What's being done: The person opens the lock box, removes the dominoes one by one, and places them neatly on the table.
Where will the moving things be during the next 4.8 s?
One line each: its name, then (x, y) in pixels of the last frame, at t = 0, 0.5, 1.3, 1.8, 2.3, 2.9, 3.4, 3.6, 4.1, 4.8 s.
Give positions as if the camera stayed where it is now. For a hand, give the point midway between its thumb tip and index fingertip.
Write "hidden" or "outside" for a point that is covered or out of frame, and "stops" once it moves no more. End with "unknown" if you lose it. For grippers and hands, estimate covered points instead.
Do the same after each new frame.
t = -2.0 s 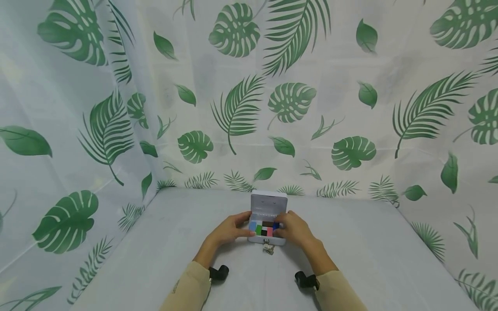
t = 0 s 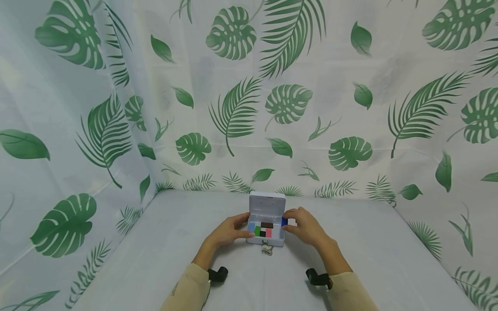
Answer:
dark blue domino: (285, 221) (288, 222) (289, 225) (289, 227) (288, 228) (289, 230) (289, 230) stops
right hand: (290, 223) (293, 223) (295, 226) (295, 228) (294, 229) (295, 231) (295, 231) (295, 232) (294, 232) (294, 226)

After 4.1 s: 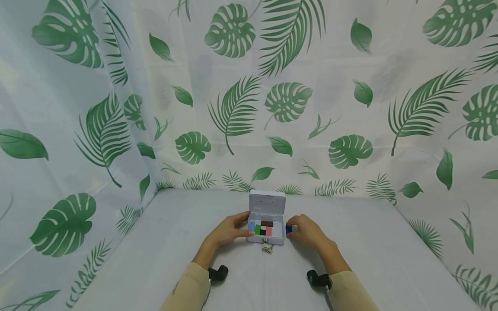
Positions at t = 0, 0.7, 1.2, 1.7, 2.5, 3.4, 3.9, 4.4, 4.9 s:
right hand: (295, 231) (294, 224) (289, 220) (286, 221) (279, 225) (276, 228) stops

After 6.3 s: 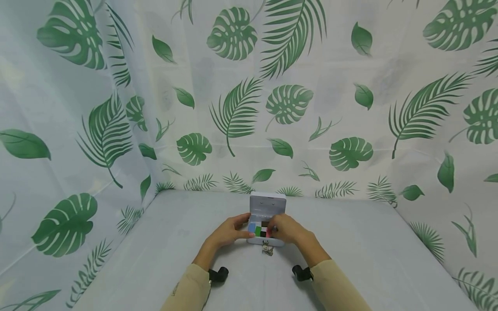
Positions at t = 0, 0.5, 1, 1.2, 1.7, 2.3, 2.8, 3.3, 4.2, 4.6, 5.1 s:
pink domino: (268, 232) (269, 232) (269, 232) (269, 231) (269, 230) (270, 227) (271, 225) (272, 224) (277, 224) (280, 224) (285, 224)
right hand: (279, 234) (278, 235) (278, 234) (278, 234) (277, 230) (278, 228) (278, 225) (280, 223) (285, 223) (288, 224) (292, 223)

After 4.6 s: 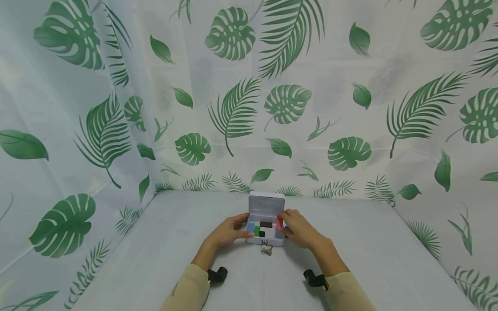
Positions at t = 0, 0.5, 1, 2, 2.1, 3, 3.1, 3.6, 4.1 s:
pink domino: (279, 224) (284, 223) (286, 224) (290, 226) (290, 226) (293, 228) stops
right hand: (287, 223) (291, 223) (294, 223) (297, 225) (297, 226) (300, 228) stops

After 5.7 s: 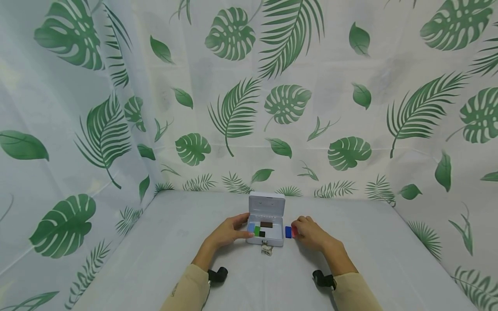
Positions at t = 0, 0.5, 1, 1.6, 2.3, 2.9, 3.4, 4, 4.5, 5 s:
right hand: (302, 231) (302, 231) (302, 229) (298, 221) (290, 220) (285, 219) (283, 219) (281, 219) (278, 222) (274, 226)

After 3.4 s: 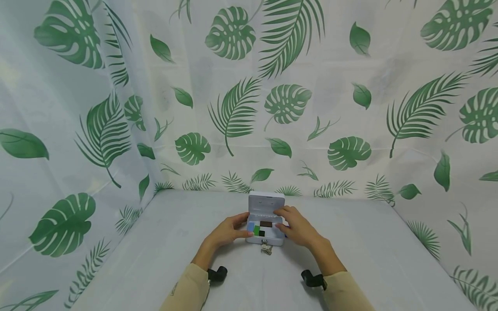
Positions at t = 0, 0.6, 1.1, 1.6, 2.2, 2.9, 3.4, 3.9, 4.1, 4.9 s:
right hand: (283, 219) (280, 219) (278, 222) (274, 226) (272, 227) (270, 230) stops

